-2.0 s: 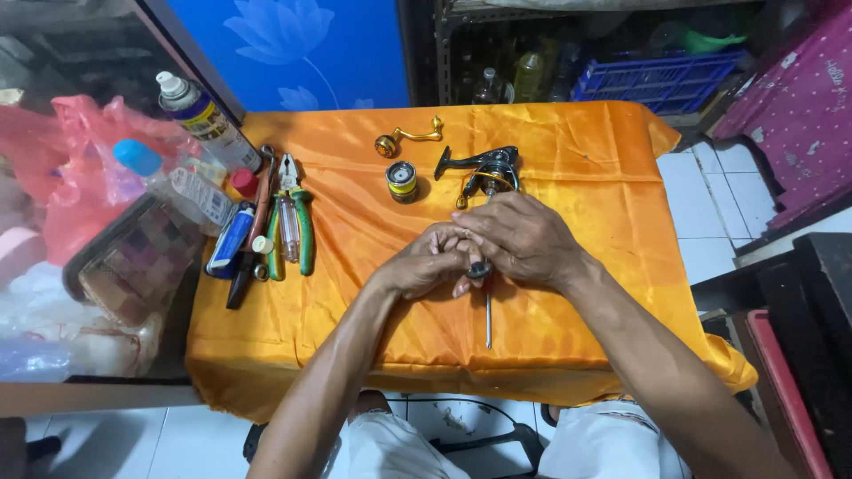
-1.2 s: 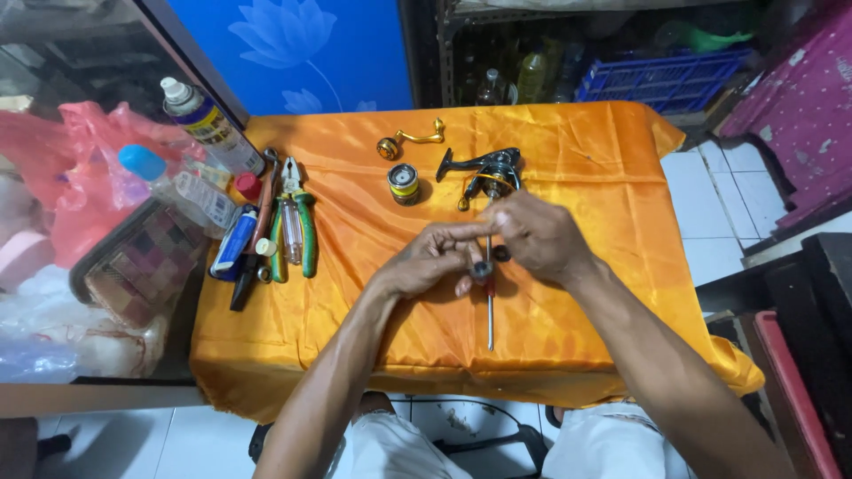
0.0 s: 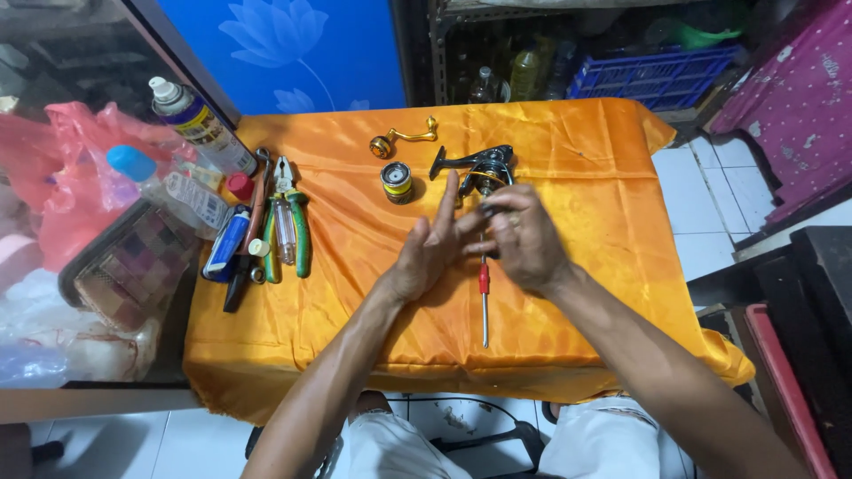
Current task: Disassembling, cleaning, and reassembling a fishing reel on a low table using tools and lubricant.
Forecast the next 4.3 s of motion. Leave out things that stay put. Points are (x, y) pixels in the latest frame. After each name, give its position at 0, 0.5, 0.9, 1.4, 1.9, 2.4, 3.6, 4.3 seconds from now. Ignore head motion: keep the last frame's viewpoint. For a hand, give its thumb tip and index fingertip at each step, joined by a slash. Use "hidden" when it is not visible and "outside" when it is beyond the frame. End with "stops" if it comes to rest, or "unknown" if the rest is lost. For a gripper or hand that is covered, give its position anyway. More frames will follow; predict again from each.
small round black reel knob: (487, 210) (496, 194) (473, 226) (498, 191) (476, 186) (479, 192) (481, 199) (486, 203)
small crumpled stained rag: hidden hidden hidden (509, 229) (519, 203) (518, 200) (516, 208) (521, 220)
left hand: (424, 217)/(462, 169) (386, 240)/(465, 178) (369, 227)/(446, 182) (497, 207)/(493, 161) (475, 194)/(478, 174) (478, 201)/(480, 179) (473, 200)/(486, 189) (483, 217)/(494, 201)
right hand: (501, 213)/(493, 196) (503, 202)/(494, 183) (478, 230)/(471, 208) (511, 192)/(498, 180) (531, 170)/(513, 170) (491, 196)/(491, 178) (493, 202)/(484, 193) (495, 212)/(487, 205)

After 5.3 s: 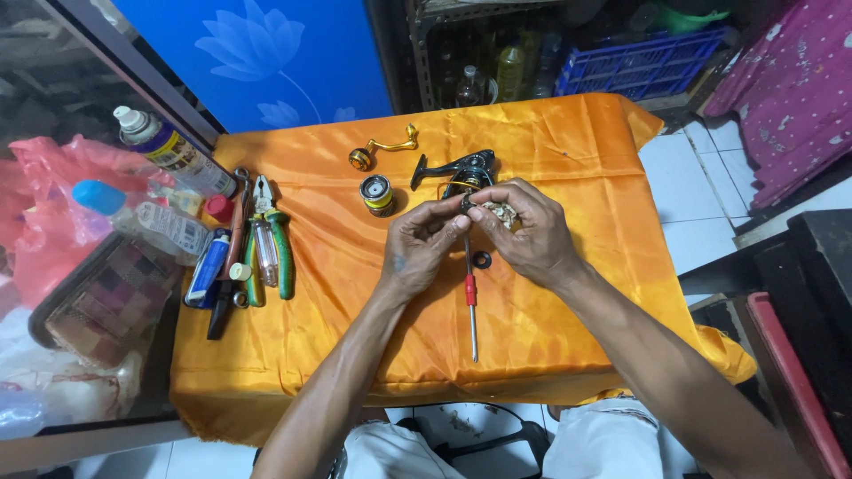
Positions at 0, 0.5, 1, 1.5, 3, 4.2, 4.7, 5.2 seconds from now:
small crumpled stained rag: (502, 213) (501, 222) (500, 208) (498, 218) (523, 205) (511, 212) (508, 213) (505, 220)
right hand: (474, 209)/(473, 195) (478, 217)/(469, 208) (474, 205)/(473, 190) (473, 217)/(472, 199) (493, 200)/(491, 196) (483, 218)/(482, 203) (486, 212)/(479, 196) (490, 215)/(471, 203)

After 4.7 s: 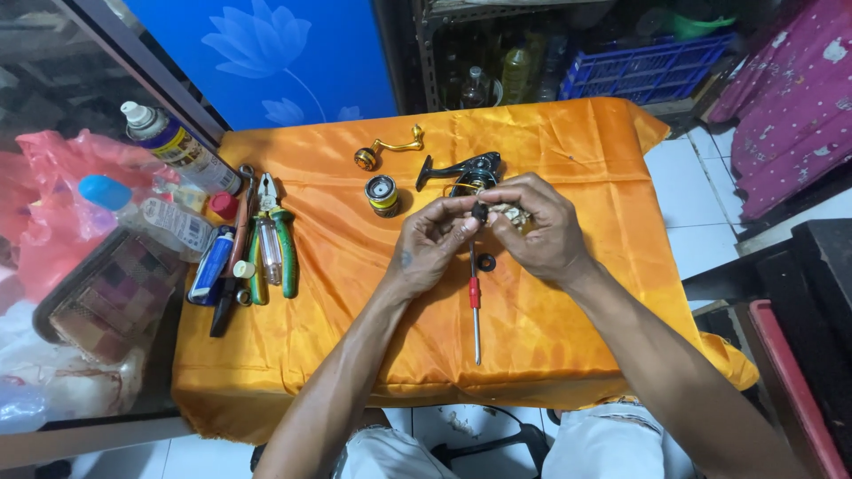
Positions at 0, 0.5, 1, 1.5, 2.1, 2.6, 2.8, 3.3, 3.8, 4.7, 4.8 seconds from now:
small round black reel knob: (479, 212) (474, 212) (456, 196) (456, 197) (457, 197) (470, 194) (479, 198) (475, 199) (434, 168) (441, 178) (442, 179)
small crumpled stained rag: (511, 214) (508, 222) (475, 229) (445, 236) (442, 233) (440, 230) (439, 229) (442, 231) (436, 227) (425, 219) (426, 222)
lubricant spray can: (182, 152) (182, 152) (182, 152) (182, 152) (182, 152) (182, 152) (182, 152) (182, 152) (182, 152) outside outside
left hand: (475, 224)/(477, 200) (468, 218)/(476, 201) (446, 201)/(464, 187) (444, 201)/(460, 187) (444, 199)/(459, 187) (467, 205)/(473, 184) (481, 217)/(476, 192) (495, 216)/(492, 177) (407, 172)/(414, 168) (425, 184)/(435, 195) (423, 182)/(451, 164)
right hand: (490, 214)/(483, 197) (493, 216)/(475, 204) (471, 245)/(454, 233) (442, 258)/(440, 249) (436, 273)/(426, 258) (472, 210)/(473, 189) (486, 208)/(482, 194) (487, 209)/(486, 189) (228, 173)/(192, 106) outside (298, 9)/outside

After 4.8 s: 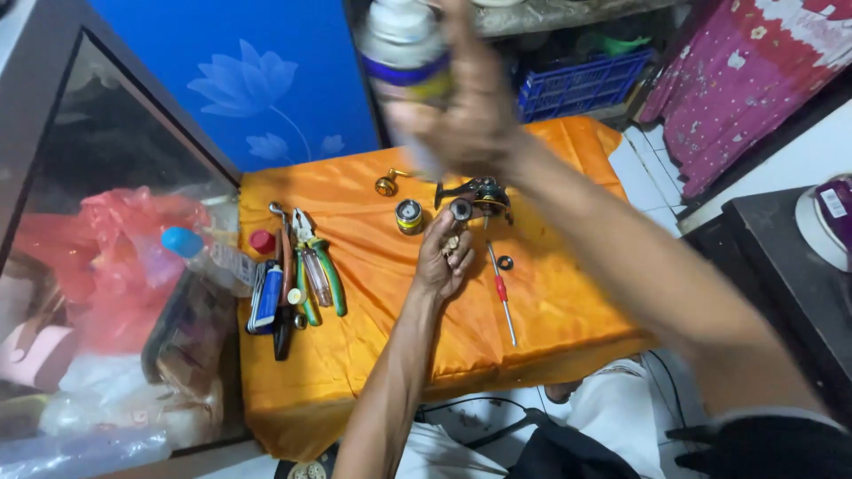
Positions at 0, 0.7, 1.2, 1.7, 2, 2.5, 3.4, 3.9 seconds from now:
small round black reel knob: (461, 209) (468, 206) (477, 212) (478, 211) (479, 211) (480, 213) (451, 205) hidden
lubricant spray can: (413, 82) (529, 228) (530, 227) (531, 226) (532, 227) (535, 226) (498, 186) (257, 150)
left hand: (446, 213)/(465, 196) (466, 216)/(463, 192) (480, 224)/(473, 195) (478, 223)/(472, 195) (480, 223)/(474, 195) (482, 225)/(475, 197) (442, 209)/(451, 197) (413, 221)/(416, 227)
right hand: (394, 111)/(395, 13) (504, 238)/(477, 189) (508, 239)/(476, 190) (509, 241)/(476, 191) (508, 240)/(476, 191) (511, 237)/(476, 191) (467, 199)/(442, 137) (230, 172)/(217, 110)

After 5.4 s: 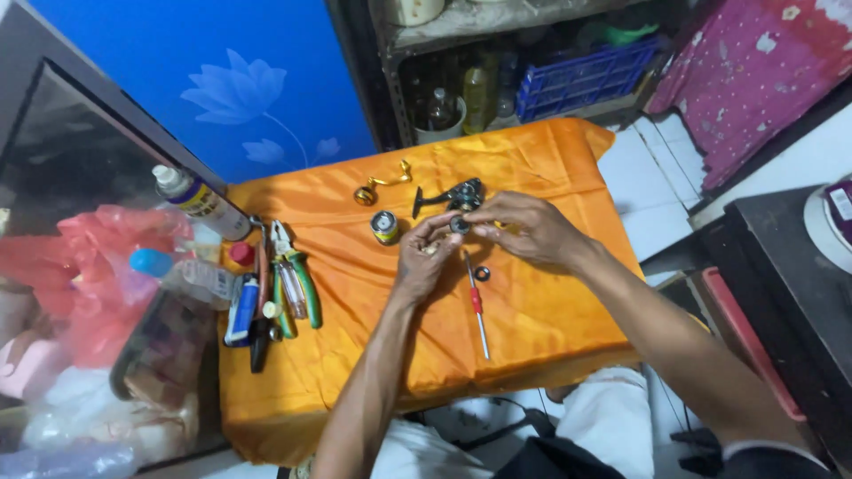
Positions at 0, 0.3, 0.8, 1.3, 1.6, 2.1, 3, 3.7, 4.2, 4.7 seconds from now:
small round black reel knob: (459, 225) (467, 232) (468, 232) (480, 226) (472, 228) (463, 234) stops
small crumpled stained rag: (429, 247) (438, 249) (443, 248) (441, 250) (439, 252) (437, 254) (435, 253) (443, 278) stops
left hand: (464, 238)/(457, 212) (473, 246)/(468, 220) (477, 244)/(473, 220) (437, 225)/(445, 213) (435, 228)/(461, 223) (463, 243)/(469, 222) (463, 239)/(470, 224) stops

